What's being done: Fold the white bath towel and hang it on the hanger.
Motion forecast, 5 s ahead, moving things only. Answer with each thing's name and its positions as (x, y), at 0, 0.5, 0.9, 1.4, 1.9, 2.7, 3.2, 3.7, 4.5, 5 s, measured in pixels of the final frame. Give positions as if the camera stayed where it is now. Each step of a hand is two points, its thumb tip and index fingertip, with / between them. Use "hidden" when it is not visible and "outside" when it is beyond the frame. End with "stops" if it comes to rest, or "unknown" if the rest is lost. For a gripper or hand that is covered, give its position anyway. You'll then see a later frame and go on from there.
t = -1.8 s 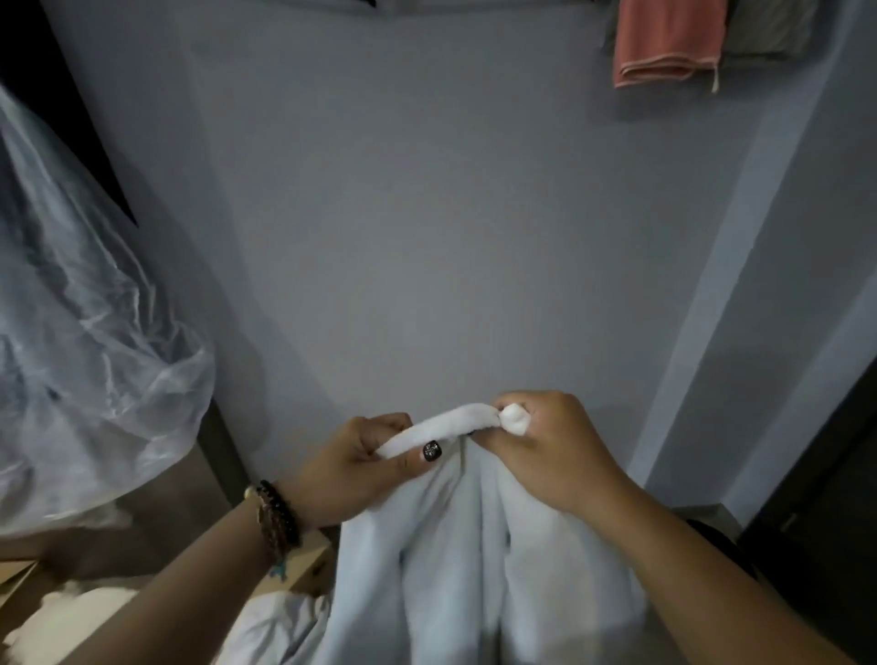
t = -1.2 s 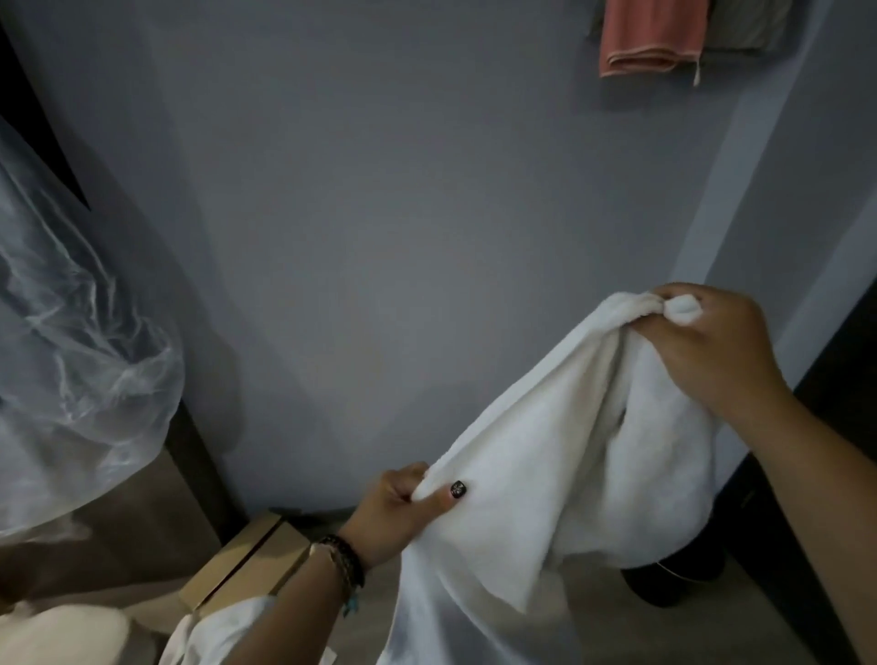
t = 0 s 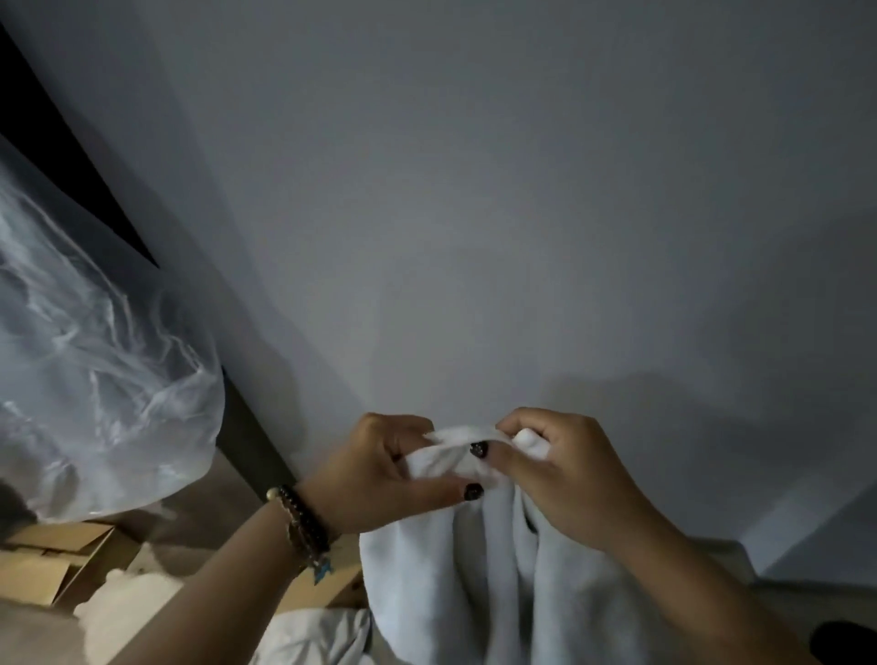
white bath towel: (480, 562) (539, 446) (491, 456) (382, 491) (443, 493) (414, 492) (391, 516) (445, 452) (443, 443) (411, 444)
left hand: (471, 481)/(434, 476) (480, 455)/(449, 483) (454, 406)/(424, 420) (412, 459)/(385, 416) (419, 477)/(389, 467) (423, 417)/(404, 410) (395, 470)/(386, 448) (389, 432)/(369, 383) (354, 403)/(367, 392) (392, 347)/(387, 341)
right hand: (473, 441)/(500, 463) (569, 317)/(572, 329) (500, 403)/(493, 349) (410, 448)/(430, 446) (471, 397)/(467, 402) (435, 437)/(417, 399) (395, 459)/(381, 403) (455, 384)/(461, 385) (461, 340)/(477, 347) (414, 386)/(425, 306)

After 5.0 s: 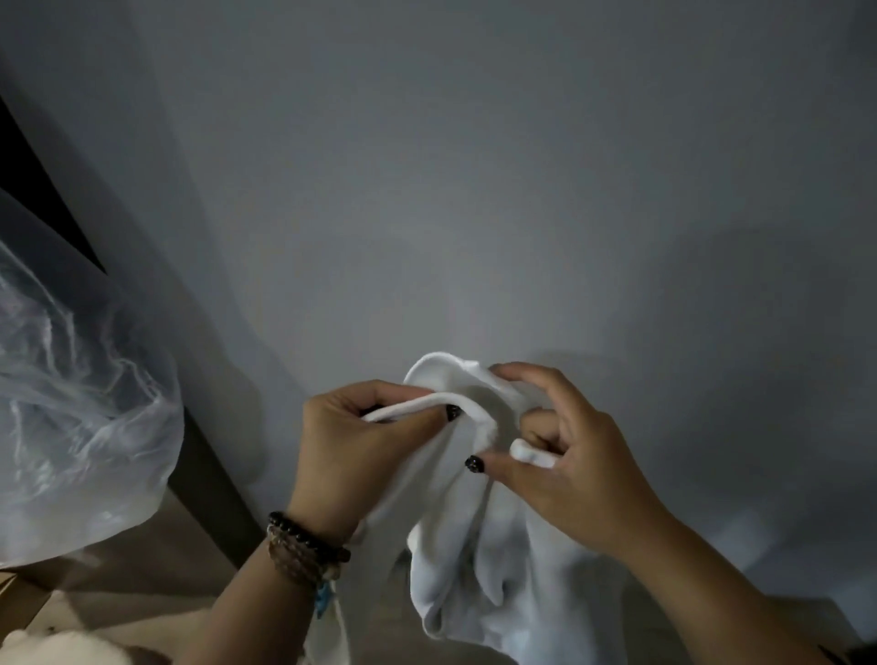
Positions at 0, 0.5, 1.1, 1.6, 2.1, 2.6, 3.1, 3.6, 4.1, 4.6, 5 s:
white bath towel: (480, 535) (473, 555) (475, 554) (506, 567) (498, 582) (494, 574) (461, 561) (459, 559) (475, 561) (479, 542) (483, 532)
left hand: (444, 410)/(441, 404) (461, 426)/(471, 407) (443, 426)/(424, 424) (456, 423)/(453, 451) (448, 465)/(481, 432) (405, 407)/(412, 422) (395, 423)/(384, 424) (460, 425)/(466, 415) (470, 422)/(465, 399) (485, 423)/(469, 409) (476, 397)/(449, 400)
right hand: (475, 459)/(493, 369) (490, 437)/(541, 402) (523, 404)/(531, 423) (529, 415)/(537, 433) (504, 429)/(514, 451) (525, 409)/(547, 424) (577, 469)/(566, 463) (494, 457)/(486, 450) (499, 437)/(495, 436) (526, 424)/(523, 435) (501, 422)/(508, 402)

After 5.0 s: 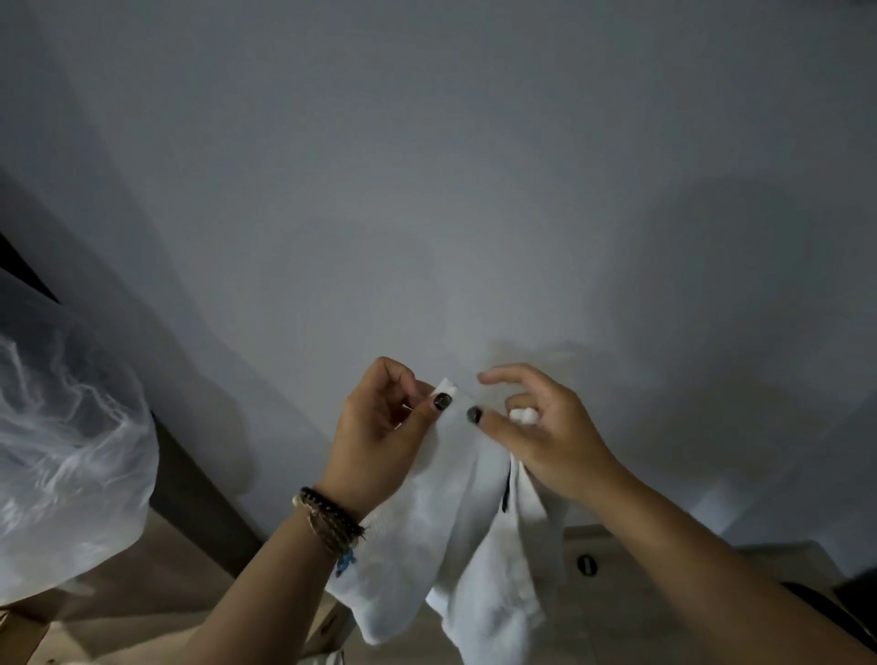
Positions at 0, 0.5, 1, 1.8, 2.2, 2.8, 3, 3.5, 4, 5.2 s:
white bath towel: (459, 528) (493, 496) (533, 467) (480, 453) (481, 464) (515, 486) (502, 493) (498, 495) (547, 494) (495, 480)
left hand: (442, 391)/(414, 397) (420, 504)/(387, 466) (426, 497)/(414, 488) (357, 349)/(324, 369) (419, 421)/(415, 384) (559, 383)/(530, 276) (519, 377)/(515, 308) (524, 362)/(498, 334) (517, 320)/(483, 348) (504, 338)/(510, 343)
right hand: (471, 413)/(476, 393) (531, 358)/(533, 358) (596, 364)/(597, 367) (584, 335)/(605, 362) (516, 340)/(520, 346) (560, 339)/(558, 349) (550, 354)/(539, 364) (532, 355)/(529, 362) (634, 374)/(616, 352) (535, 334)/(551, 286)

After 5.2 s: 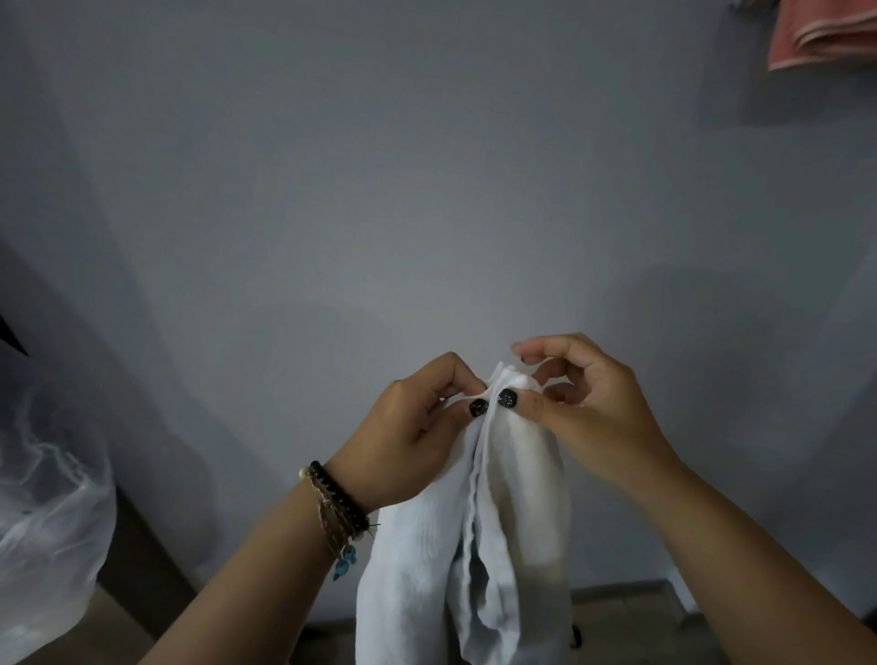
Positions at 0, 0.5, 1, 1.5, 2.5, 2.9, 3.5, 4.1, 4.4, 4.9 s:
white bath towel: (466, 535) (452, 549) (464, 507) (496, 478) (494, 502) (471, 486) (490, 491) (495, 478) (484, 469) (458, 466)
left hand: (473, 398)/(479, 403) (451, 462)/(435, 439) (393, 554)/(391, 536) (438, 499)/(433, 469) (414, 422)/(396, 415) (373, 396)/(371, 387) (370, 425)/(385, 424) (385, 382)/(363, 402) (343, 334)/(320, 353) (347, 415)/(311, 394)
right hand: (500, 395)/(513, 352) (491, 392)/(496, 387) (470, 381)/(474, 377) (524, 308)/(506, 305) (623, 423)/(631, 420) (593, 383)/(601, 382) (591, 331)/(600, 327) (635, 318)/(633, 321) (659, 293)/(643, 296) (523, 277)/(523, 286)

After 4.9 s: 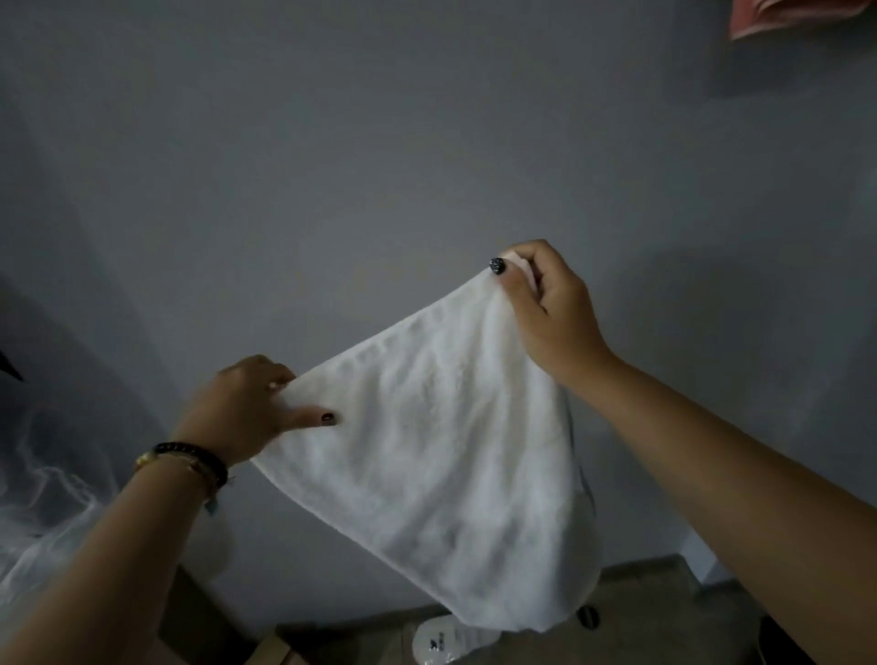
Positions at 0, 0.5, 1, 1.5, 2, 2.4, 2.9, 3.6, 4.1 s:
white bath towel: (452, 452) (503, 496) (481, 507) (446, 484) (443, 503) (464, 496) (426, 467) (393, 493) (397, 511)
left hand: (340, 412)/(305, 395) (514, 339)/(472, 353) (534, 348)/(478, 353) (444, 359)/(392, 359) (431, 315)/(389, 347) (477, 321)/(437, 331) (398, 273)/(357, 303) (331, 283)/(296, 315) (317, 288)/(281, 320)
right hand: (501, 262)/(502, 271) (544, 290)/(571, 305) (544, 468)/(536, 443) (473, 400)/(465, 383) (437, 390)/(445, 378) (492, 500)/(482, 449) (489, 547)/(516, 541) (517, 596)/(543, 596) (555, 659)/(544, 637)

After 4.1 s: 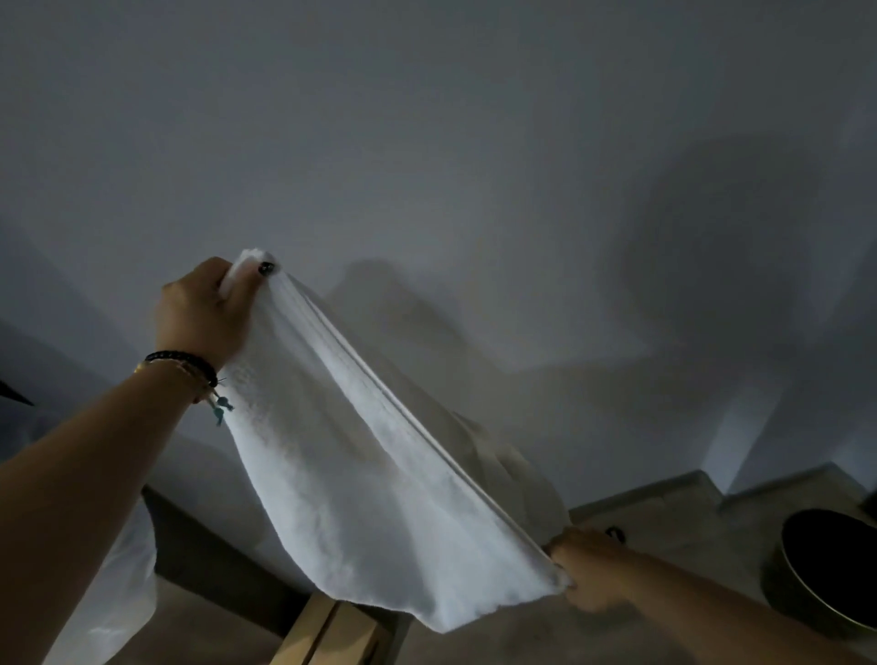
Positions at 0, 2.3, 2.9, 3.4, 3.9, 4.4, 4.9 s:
white bath towel: (384, 473) (388, 434) (499, 408) (524, 470) (436, 445) (364, 404) (350, 366)
right hand: (562, 588)/(552, 569) (488, 261)/(504, 243) (414, 299)/(386, 260) (500, 318)/(501, 276) (523, 372)/(509, 428) (480, 272)/(468, 274) (397, 83)/(415, 96)

